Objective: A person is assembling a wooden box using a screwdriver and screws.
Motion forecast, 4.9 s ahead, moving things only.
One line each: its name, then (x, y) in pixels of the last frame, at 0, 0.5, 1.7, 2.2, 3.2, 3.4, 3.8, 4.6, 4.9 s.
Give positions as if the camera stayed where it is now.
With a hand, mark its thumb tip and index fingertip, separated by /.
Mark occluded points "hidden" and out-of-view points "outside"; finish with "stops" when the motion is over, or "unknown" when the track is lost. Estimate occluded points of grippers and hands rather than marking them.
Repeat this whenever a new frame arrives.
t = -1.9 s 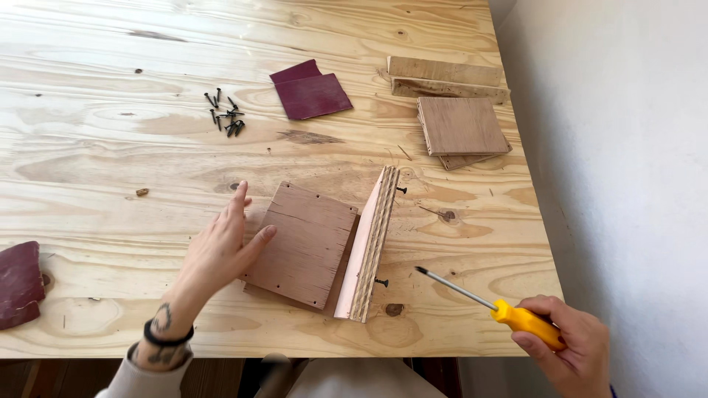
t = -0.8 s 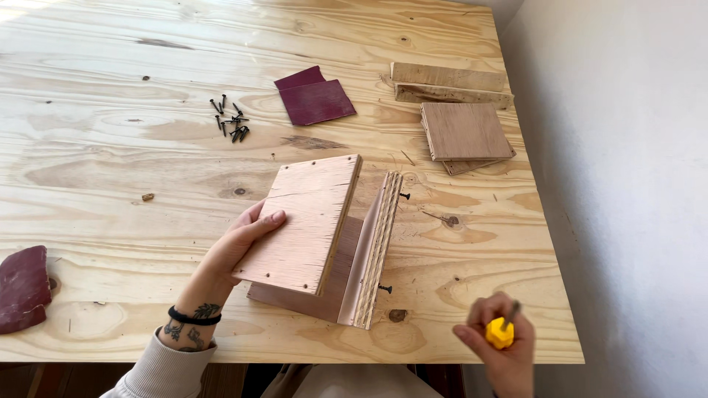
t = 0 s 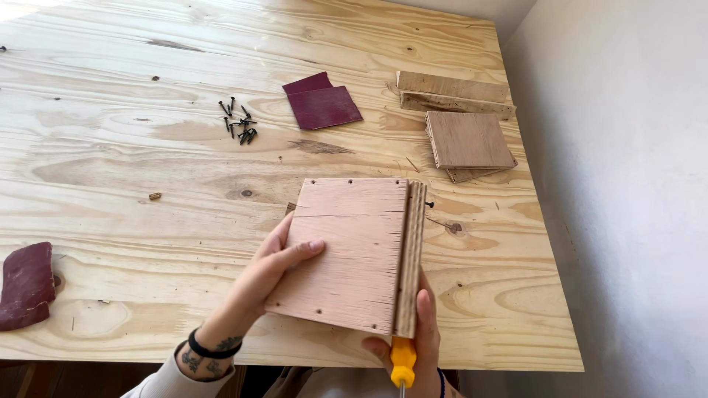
yellow-handled screwdriver: (403, 374) (428, 367) (417, 376) (419, 377) (439, 384) (437, 383) (520, 276) (475, 177) (476, 177)
square plywood panel with drilled holes: (341, 253) (351, 250) (325, 243) (327, 244) (340, 250) stops
L-shaped plywood assembly with two screws: (410, 259) (421, 254) (389, 258) (387, 257) (409, 259) stops
left hand: (321, 245)/(324, 214) (313, 242)/(317, 209) (284, 235)/(283, 169) (287, 237)/(291, 173) (301, 251)/(294, 184) (299, 250)/(292, 184) (298, 246)/(290, 181) stops
right hand: (372, 341)/(426, 293) (392, 329)/(437, 283) (375, 340)/(407, 282) (376, 340)/(411, 279) (398, 341)/(434, 293) (398, 339)/(432, 292) (461, 235)/(462, 201) (412, 183)/(406, 176) (415, 181)/(407, 176)

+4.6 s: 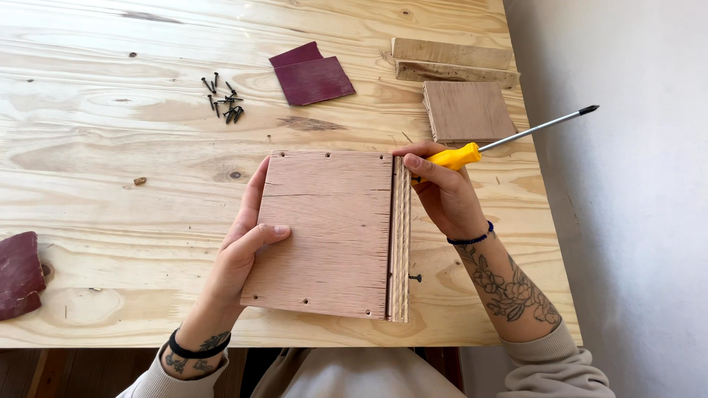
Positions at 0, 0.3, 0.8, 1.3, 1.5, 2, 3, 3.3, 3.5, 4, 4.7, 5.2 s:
yellow-handled screwdriver: (472, 153) (474, 152) (471, 157) (467, 163) (465, 171) (469, 183) (536, 296) (540, 330) (535, 336) (524, 332) (517, 326) (516, 327)
square plywood panel with drilled holes: (322, 233) (323, 235) (316, 231) (313, 230) (312, 232) (314, 238) stops
L-shaped plywood assembly with two screws: (399, 238) (401, 238) (399, 238) (395, 237) (394, 238) (394, 247) (396, 253) stops
left hand: (282, 230)/(272, 156) (282, 230)/(274, 157) (273, 227)/(258, 149) (269, 224)/(249, 137) (268, 225)/(251, 141) (269, 228)/(258, 144) (273, 231)/(263, 149) (275, 233)/(265, 147) (276, 231)/(266, 148) (275, 233)/(266, 148) (266, 231)/(260, 145) (281, 239)/(263, 150)
right hand: (405, 160)/(398, 154) (408, 158)/(399, 153) (401, 159)/(396, 155) (397, 160)/(389, 150) (398, 158)/(392, 155) (405, 165)/(393, 159) (539, 315)/(529, 290) (540, 345)/(551, 320) (533, 340)/(543, 329) (524, 336)/(528, 324) (517, 327)/(528, 315) (515, 330)/(529, 316)

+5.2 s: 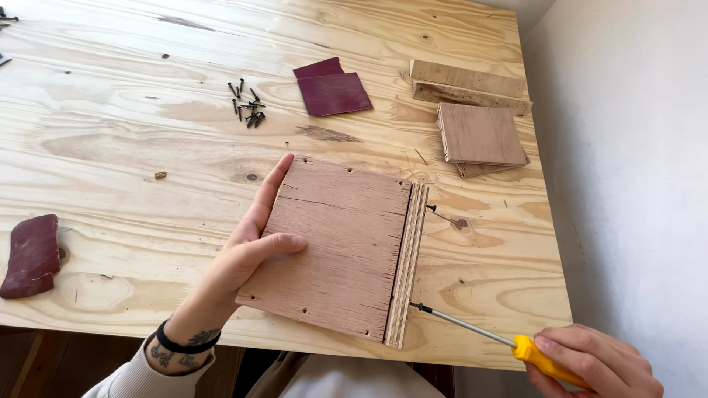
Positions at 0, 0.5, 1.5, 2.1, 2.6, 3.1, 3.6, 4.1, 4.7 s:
yellow-handled screwdriver: (521, 347) (521, 346) (519, 359) (513, 347) (508, 350) (513, 353) (506, 356) (515, 351) (508, 349)
left hand: (302, 240)/(290, 154) (315, 245)/(297, 144) (325, 246)/(299, 142) (322, 243)/(292, 144) (321, 241)/(294, 143) (322, 242)/(295, 146) stops
right hand: (520, 351)/(535, 336) (519, 345)/(532, 334) (542, 357)/(519, 355) (521, 368)/(502, 341) outside/(506, 331) (515, 364)/(515, 347) (511, 354)/(503, 356) (518, 362)/(529, 343) outside/(518, 351)

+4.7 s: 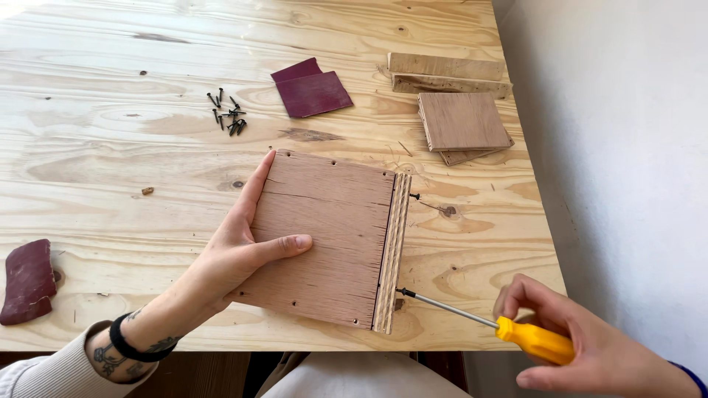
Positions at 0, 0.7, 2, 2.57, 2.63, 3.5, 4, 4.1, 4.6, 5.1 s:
right hand: (512, 380)/(514, 329) (495, 328)/(500, 320) (505, 332)/(493, 320) (512, 323)/(500, 327) (509, 329)/(496, 323) (499, 339)/(509, 316) (524, 337)/(507, 335) (519, 339)/(505, 337) (507, 354)/(490, 329) (512, 344)/(515, 318)

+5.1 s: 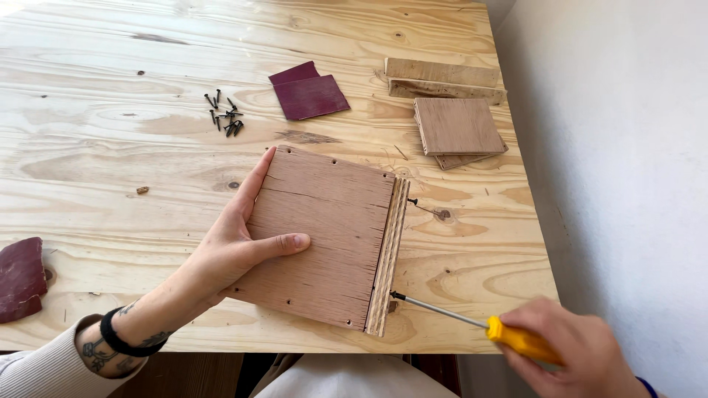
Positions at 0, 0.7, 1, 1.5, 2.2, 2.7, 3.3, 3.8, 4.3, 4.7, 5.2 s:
left hand: (305, 237)/(274, 148) (302, 239)/(270, 147) (303, 240)/(270, 150) (309, 248)/(267, 153) (311, 246)/(271, 149) (313, 244)/(274, 151) (310, 242)/(298, 189) (309, 240)/(294, 190) (306, 263)/(297, 194) (311, 254)/(295, 198) (308, 254)/(290, 196)
right hand: (504, 347)/(507, 321) (487, 341)/(496, 339) (499, 322)/(499, 328) (497, 338)/(483, 338) (497, 330)/(475, 323) (497, 341)/(473, 314) (504, 332)/(468, 316) (495, 345)/(461, 307) (490, 317)/(518, 285) (477, 328)/(529, 327) (486, 339)/(518, 346)

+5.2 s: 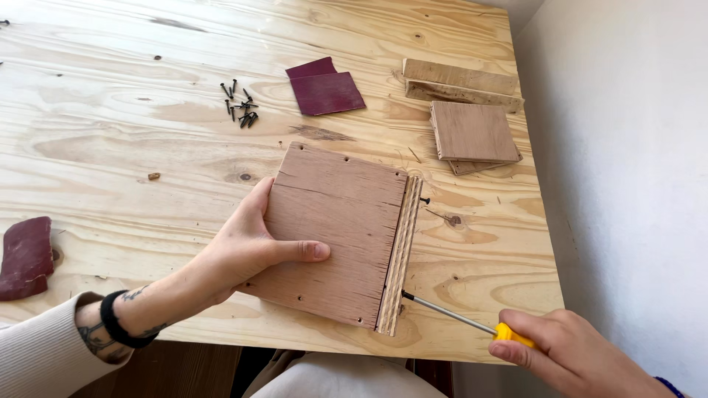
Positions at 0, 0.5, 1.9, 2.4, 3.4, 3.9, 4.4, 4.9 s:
yellow-handled screwdriver: (502, 334) (509, 339) (462, 172) (443, 191) (528, 308) (525, 303) (521, 305) (511, 298)
square plywood panel with drilled holes: (329, 233) (332, 234) (323, 248) (324, 244) (314, 266) (317, 259) (319, 261) (321, 264)
L-shaped plywood assembly with two screws: (400, 255) (401, 255) (403, 256) (402, 259) (384, 300) (383, 297) (386, 300) (391, 300)
left hand: (325, 249)/(308, 189) (326, 247)/(309, 190) (427, 177)/(396, 186) (430, 181)/(396, 189) (331, 165)/(351, 166) (343, 197)/(348, 154) (349, 207)/(343, 169) (350, 207)/(332, 175)
right hand: (494, 345)/(525, 354) (504, 346)/(524, 327) (430, 181)/(430, 158) (429, 211)/(419, 168) (528, 315)/(544, 303) (527, 311)/(539, 303) (537, 307)/(537, 307) (520, 302)/(513, 309)

